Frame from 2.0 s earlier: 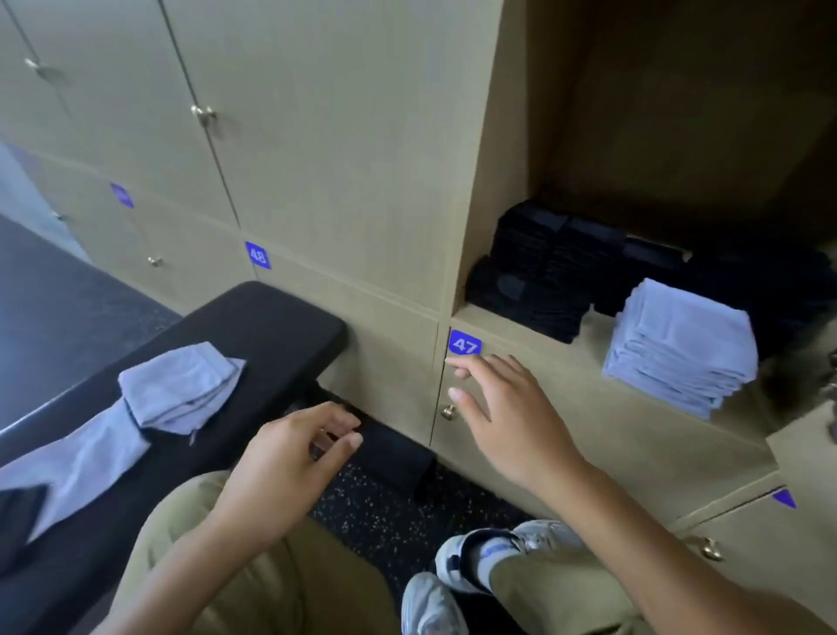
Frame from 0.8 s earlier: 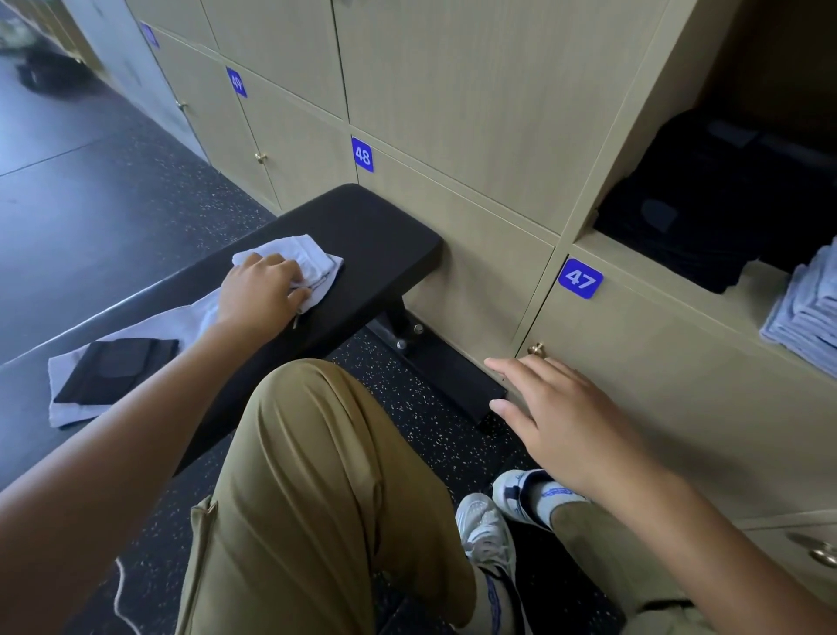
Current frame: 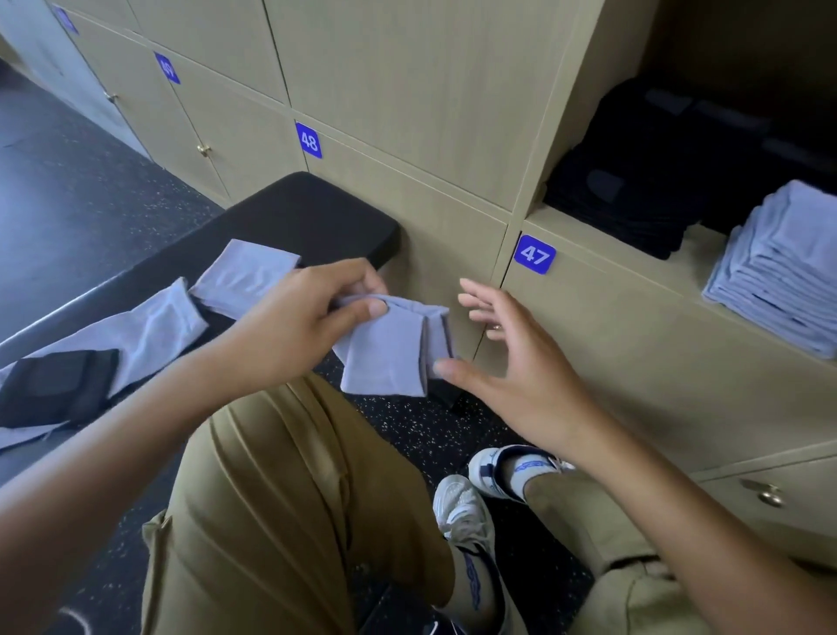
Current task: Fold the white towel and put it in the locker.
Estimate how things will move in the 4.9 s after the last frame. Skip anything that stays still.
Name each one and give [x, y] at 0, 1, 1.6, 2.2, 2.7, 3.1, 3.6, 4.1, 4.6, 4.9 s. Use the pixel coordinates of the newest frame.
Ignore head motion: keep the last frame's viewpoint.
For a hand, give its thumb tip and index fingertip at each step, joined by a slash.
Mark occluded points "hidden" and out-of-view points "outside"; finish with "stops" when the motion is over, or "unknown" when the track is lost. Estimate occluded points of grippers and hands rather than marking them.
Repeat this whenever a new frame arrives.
white folded towel: [390, 344] [476, 363] [494, 350] [552, 287] [630, 243] [794, 197] outside outside outside outside
left hand: [383, 300]/[382, 311] [469, 349]/[455, 359] [489, 322]/[489, 341] [485, 273]/[476, 280] [576, 246]/[578, 229] [739, 204]/[741, 159] outside [829, 226]/[836, 184] [828, 218]/outside [827, 235]/[825, 197]
right hand: [437, 366]/[458, 284] [483, 335]/[464, 354] [520, 290]/[474, 331] [565, 286]/[564, 260] [660, 234]/[686, 205] [819, 212]/outside outside outside outside outside

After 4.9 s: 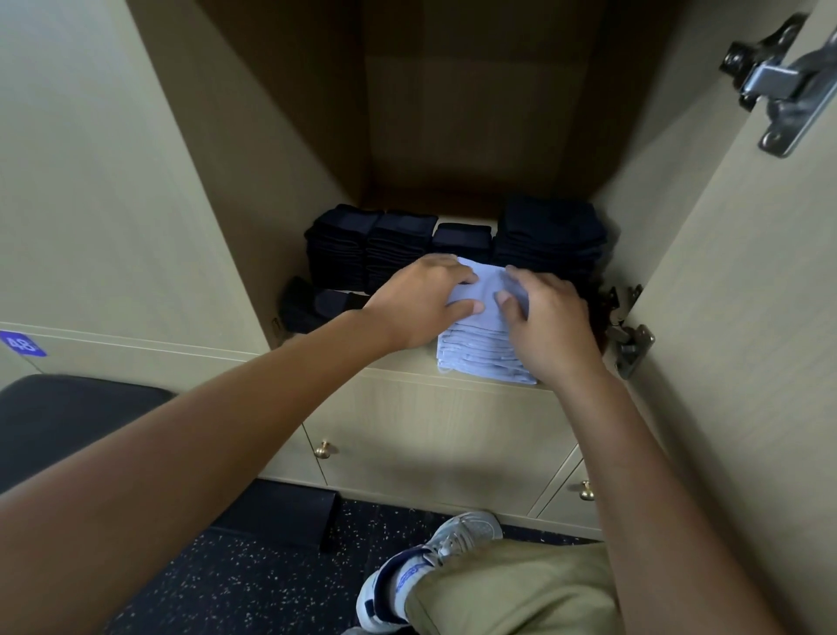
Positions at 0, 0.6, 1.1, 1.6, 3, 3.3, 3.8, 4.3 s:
white folded towel with loose thread: outside outside outside outside [92, 531] [164, 568] [209, 556] [223, 542]
left hand: [478, 301]/[471, 271] [459, 289]/[458, 276] [336, 339]/[340, 346] [157, 468]/[166, 465] [53, 529]/[62, 551] [128, 546]/[164, 543] [171, 526]/[216, 514] [188, 495]/[235, 485]
right hand: [505, 292]/[511, 269] [498, 303]/[507, 278] [457, 307]/[455, 312] [301, 418]/[300, 398] [249, 491]/[240, 441] [197, 501]/[165, 465] [221, 490]/[229, 472] [231, 471]/[247, 462]

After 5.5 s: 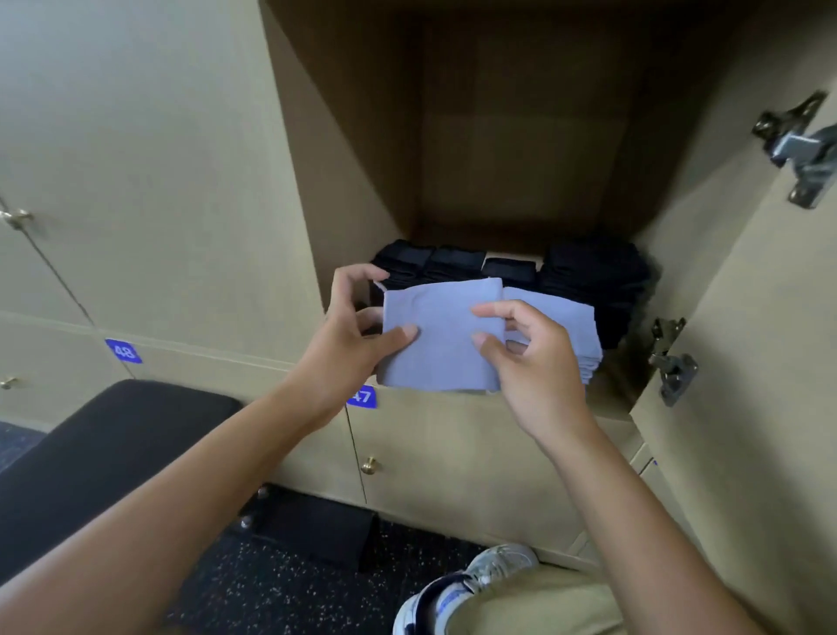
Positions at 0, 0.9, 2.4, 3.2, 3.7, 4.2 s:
white folded towel with loose thread: [442, 334] [550, 307] [546, 317] stops
left hand: [414, 326]/[390, 287] [532, 300]/[528, 284] [363, 412]/[352, 416] [15, 608]/[4, 587] outside outside
right hand: [479, 334]/[471, 313] [592, 314]/[586, 288] [436, 374]/[437, 363] [310, 505]/[310, 485] [309, 518]/[309, 495] [312, 515]/[310, 488]

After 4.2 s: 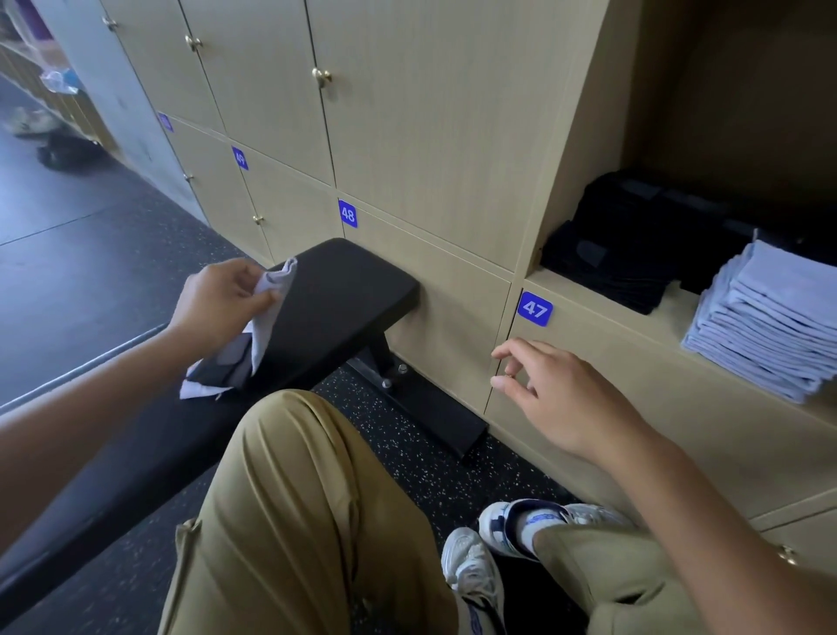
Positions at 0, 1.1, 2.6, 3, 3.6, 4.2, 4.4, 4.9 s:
long white towel: [259, 327] [457, 304] [459, 320] [501, 339] [566, 315] [586, 297] [599, 299] [616, 291]
black protective gear: [220, 368] hidden hidden [319, 334] stops
left hand: [274, 292]/[266, 292] [437, 254]/[437, 244] [384, 286]/[366, 283] [469, 323]/[461, 319] [549, 302]/[558, 314] [537, 271]/[531, 258] [546, 271]/[551, 262] [559, 274]/[575, 248]
right hand: [496, 375]/[494, 356] [482, 365]/[494, 313] [539, 328]/[540, 325] [539, 322]/[532, 321] [575, 290]/[568, 297] [618, 304]/[601, 279] [634, 302]/[610, 276] [661, 287]/[705, 266]

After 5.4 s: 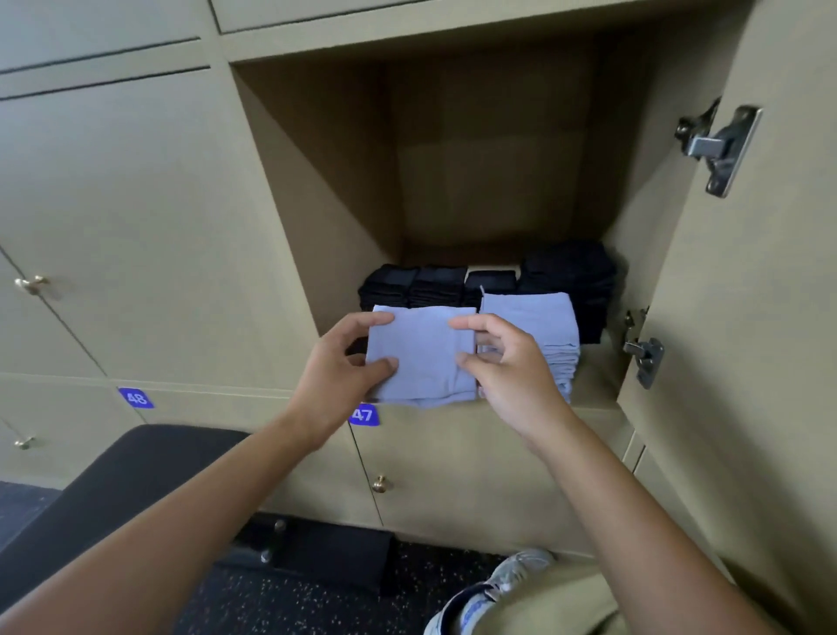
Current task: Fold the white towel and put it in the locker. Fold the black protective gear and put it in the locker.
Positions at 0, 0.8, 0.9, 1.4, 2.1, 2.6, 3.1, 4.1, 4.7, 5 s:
long white towel: [422, 354] [524, 307] [522, 310] [525, 309] stops
black protective gear: [106, 588] [106, 588] [106, 588] [106, 588] [106, 588] [109, 586] [122, 582] [261, 446] [328, 438] [342, 416]
left hand: [393, 359]/[392, 320] [505, 319]/[496, 287] [506, 321]/[495, 290] [489, 320]/[481, 304] [222, 457]/[216, 453] [137, 587]/[148, 525] [152, 567]/[149, 529] [300, 408]/[300, 404] [348, 391]/[347, 395] [350, 380]/[350, 388]
right hand: [462, 353]/[448, 322] [566, 308]/[562, 287] [570, 318]/[560, 301] [540, 312]/[539, 316] [395, 371]/[389, 370] [316, 446]/[314, 433] [303, 461]/[303, 449] [312, 417]/[305, 400] [348, 391]/[351, 366] [364, 387]/[403, 334]

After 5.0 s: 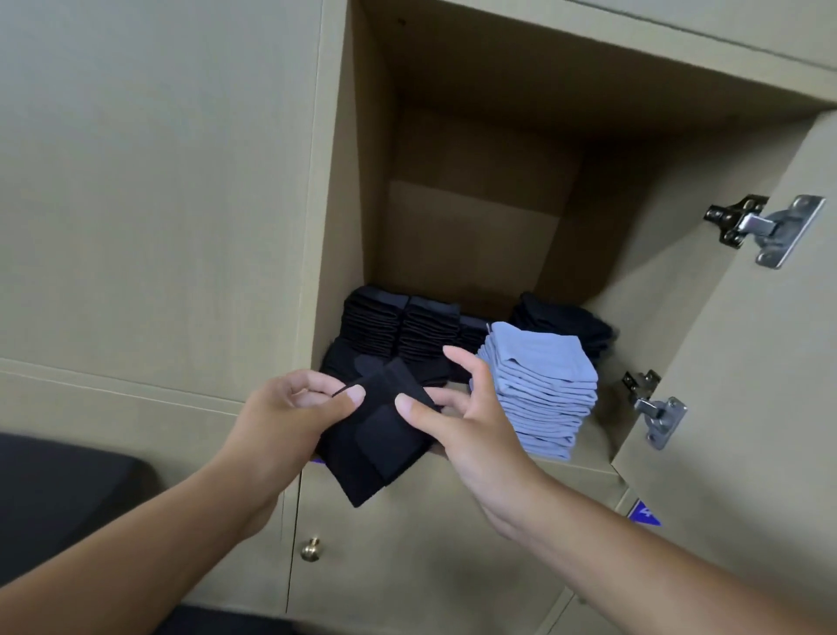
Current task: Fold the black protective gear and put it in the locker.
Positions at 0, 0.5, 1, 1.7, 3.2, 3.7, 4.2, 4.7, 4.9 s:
black protective gear: [377, 429] [436, 347] [497, 261] [487, 308] hidden hidden hidden hidden hidden
left hand: [359, 393]/[350, 405] [402, 400]/[381, 392] [403, 422]/[396, 409] [412, 440]/[408, 424] [36, 574]/[20, 567] outside unknown
right hand: [393, 399]/[435, 347] [445, 339]/[451, 325] [510, 251]/[508, 239] [497, 302]/[495, 296] [395, 356]/[393, 358] outside unknown

